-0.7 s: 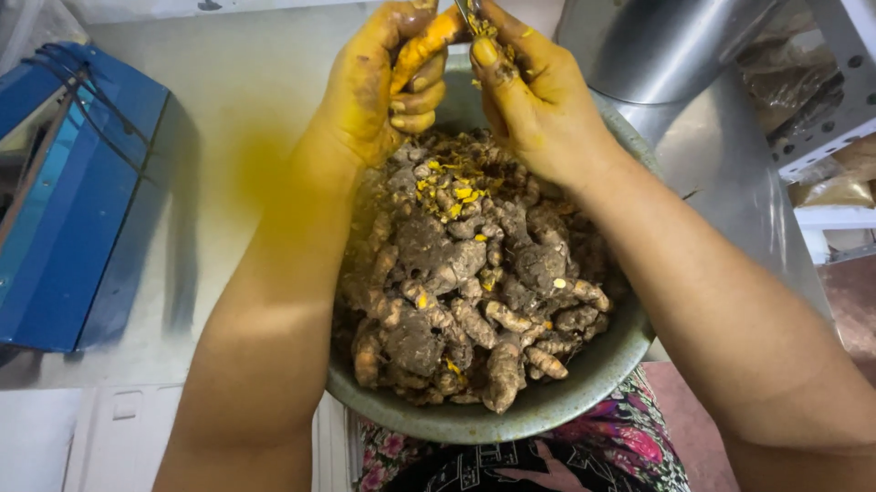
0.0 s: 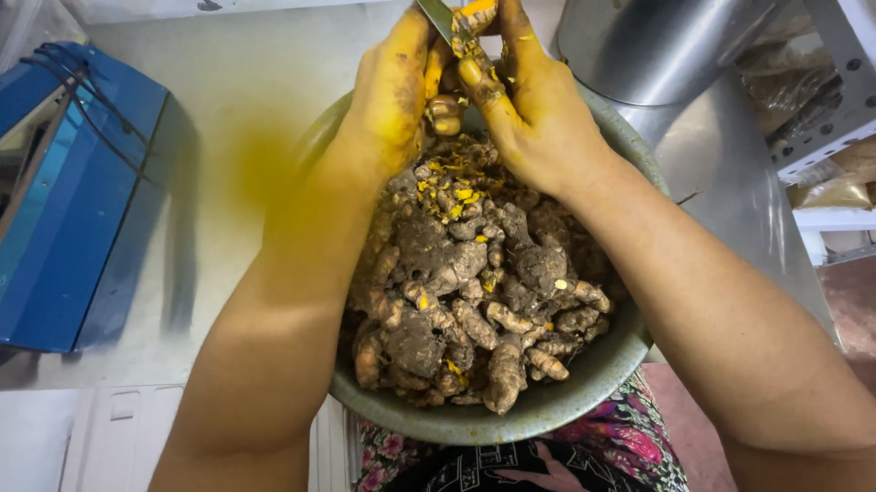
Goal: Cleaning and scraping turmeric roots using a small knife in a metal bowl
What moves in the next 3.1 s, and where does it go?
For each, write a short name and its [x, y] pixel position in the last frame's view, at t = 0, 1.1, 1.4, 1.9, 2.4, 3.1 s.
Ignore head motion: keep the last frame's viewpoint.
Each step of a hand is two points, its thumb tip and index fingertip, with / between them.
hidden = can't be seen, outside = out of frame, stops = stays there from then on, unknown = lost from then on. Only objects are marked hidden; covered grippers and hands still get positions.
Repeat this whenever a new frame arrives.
partly peeled orange turmeric root: [445, 44] [436, 46] [427, 46] [415, 53] [412, 55] [411, 48]
small metal knife: [454, 34] [472, 21] [458, 27] [443, 38] [439, 43] [473, 24]
left hand: [447, 1]/[472, 30] [438, 15]/[429, 51] [431, 9]/[417, 59] outside/[412, 59] [417, 7]/[389, 73] [408, 20]/[431, 75]
right hand: [463, 62]/[468, 14] [481, 53]/[480, 1] [479, 64]/[473, 2] [462, 78]/[459, 7] [462, 85]/[461, 2] [481, 58]/[471, 37]

